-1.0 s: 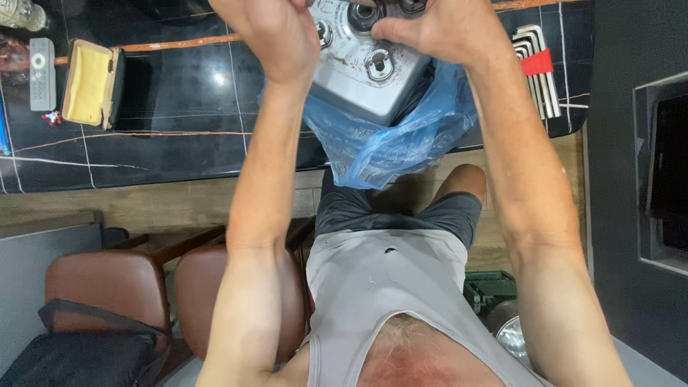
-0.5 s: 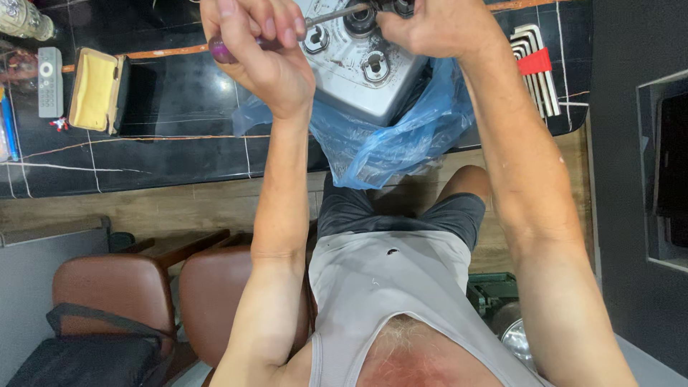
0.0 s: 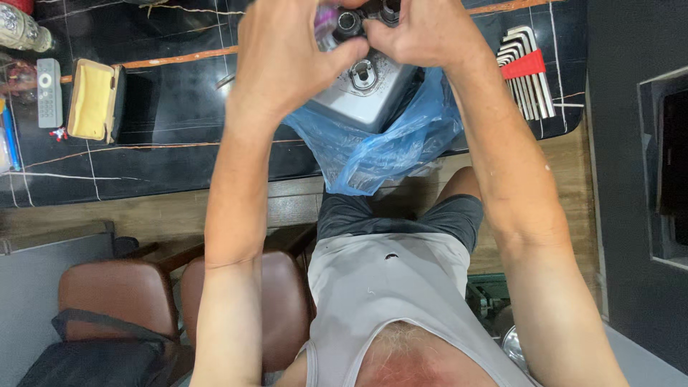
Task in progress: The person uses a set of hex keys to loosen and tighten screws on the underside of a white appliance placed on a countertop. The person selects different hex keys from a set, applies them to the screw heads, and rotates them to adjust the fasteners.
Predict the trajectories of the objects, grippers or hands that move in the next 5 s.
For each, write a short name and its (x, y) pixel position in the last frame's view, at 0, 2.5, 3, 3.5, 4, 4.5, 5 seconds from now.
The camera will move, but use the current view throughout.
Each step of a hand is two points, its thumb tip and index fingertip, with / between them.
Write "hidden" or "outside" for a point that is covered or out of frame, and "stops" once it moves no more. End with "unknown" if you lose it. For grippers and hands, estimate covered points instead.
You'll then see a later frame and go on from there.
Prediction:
purple-handled screwdriver: (325, 19) (321, 38) (320, 36) (310, 30) (305, 28) stops
left hand: (357, 44)/(334, 6) (341, 60)/(347, 15) (340, 59)/(346, 16) (333, 55)/(325, 26) (321, 54)/(315, 29) stops

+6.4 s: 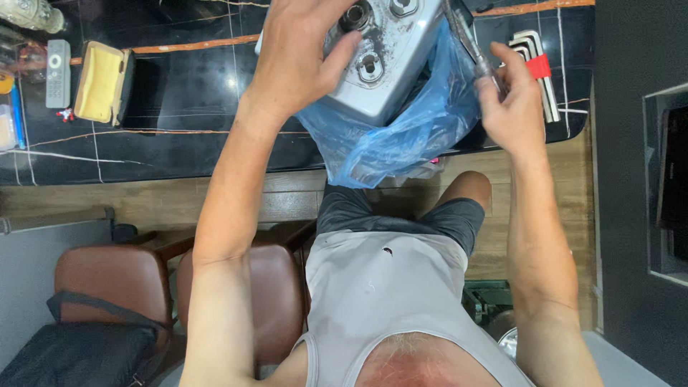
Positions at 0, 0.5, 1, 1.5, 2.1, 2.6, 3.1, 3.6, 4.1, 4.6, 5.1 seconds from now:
purple-handled screwdriver: (482, 65) (490, 70) (490, 89) (490, 95) (488, 95) (490, 96) (490, 95) (486, 87) stops
right hand: (482, 80)/(493, 46) (491, 82)/(501, 59) (482, 95)/(493, 72) (475, 95)/(488, 74) (470, 97)/(484, 72) (478, 97)/(488, 74) (483, 97)/(490, 78) (481, 103)/(492, 83) (481, 110)/(494, 88) stops

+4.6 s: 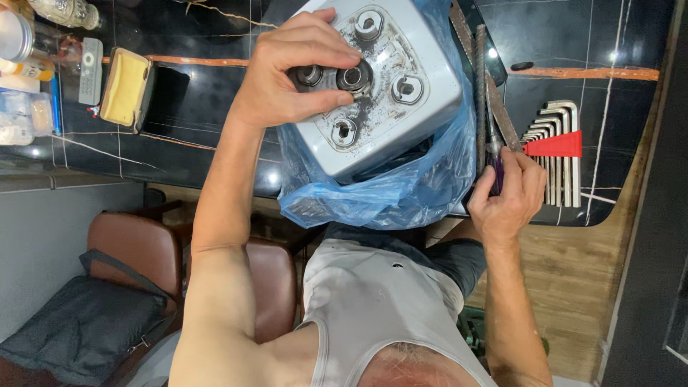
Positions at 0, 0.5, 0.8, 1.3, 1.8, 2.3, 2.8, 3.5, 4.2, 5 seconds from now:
purple-handled screwdriver: (493, 148) (495, 147) (493, 145) (491, 144) (491, 143) (502, 145) (492, 124) stops
left hand: (348, 102)/(350, 68) (348, 102)/(351, 63) (368, 86)/(352, 55) (342, 89)/(349, 44) (347, 84)/(345, 47) (351, 107)/(360, 92) (491, 232)/(511, 218) (502, 218)/(517, 202) (540, 164)/(541, 146) (527, 164)/(529, 160)
right hand: (489, 167)/(505, 149) (490, 169)/(504, 150) (486, 165)/(501, 148) (487, 163)/(501, 146) (487, 160)/(501, 144) (501, 162)/(517, 144) (559, 179)/(565, 167) (541, 167)/(550, 159) (557, 171)/(562, 170) (546, 185)/(555, 180)

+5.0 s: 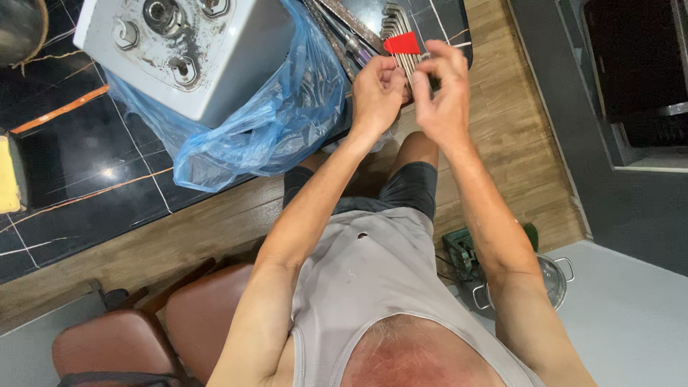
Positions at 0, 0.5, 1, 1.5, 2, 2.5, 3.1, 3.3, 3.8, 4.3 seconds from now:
hex key set in red holder: (402, 46) (406, 63) (410, 64) (409, 65) (410, 66) (410, 67) (406, 68) (409, 68) (402, 73) (398, 75)
left hand: (400, 69)/(401, 65) (395, 92)/(399, 83) (395, 103)/(394, 92) (391, 78)/(384, 57) (391, 73)/(384, 68) (388, 70)/(383, 66) (390, 66)/(381, 59) (386, 62)/(383, 53) (377, 68)/(381, 58) (381, 69)/(377, 57)
right hand: (418, 75)/(423, 66) (412, 45)/(411, 35) (410, 39)/(420, 36) (406, 44)/(416, 39) (404, 45)/(415, 41) (404, 44)/(417, 42) (404, 45)/(414, 42) (404, 44)/(414, 40) (405, 50)/(416, 44) (402, 51)/(410, 41)

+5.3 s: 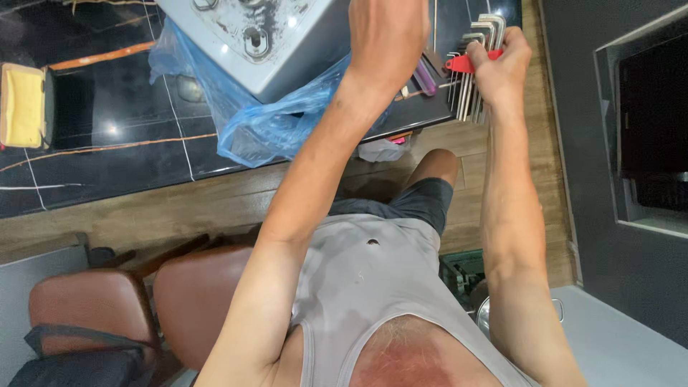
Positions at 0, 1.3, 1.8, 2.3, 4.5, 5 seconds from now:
left hand: outside/(414, 6) outside outside outside (447, 137)/(447, 126) (443, 133)/(440, 124)
right hand: (470, 47)/(484, 41) outside outside outside (508, 49)/(502, 59) (461, 96)/(475, 85)

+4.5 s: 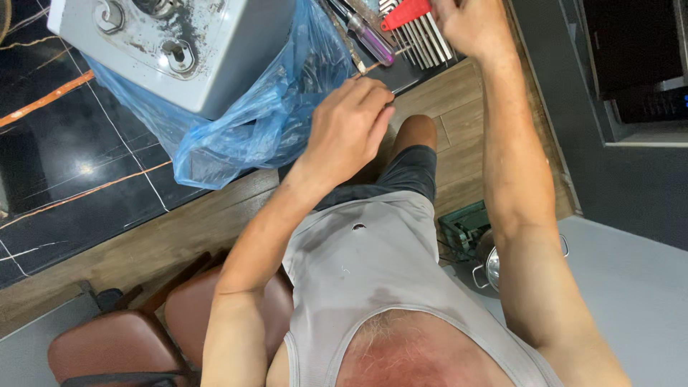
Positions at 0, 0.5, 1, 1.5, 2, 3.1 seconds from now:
left hand: (390, 109)/(387, 98) (392, 105)/(387, 96) (377, 50)/(377, 38) outside/(380, 4) (391, 7)/(394, 5) (389, 8)/(394, 1)
right hand: (444, 3)/(441, 14) (406, 63)/(417, 48) (415, 64)/(416, 53) (417, 44)/(415, 36) (407, 55)/(407, 48) (393, 67)/(399, 43)

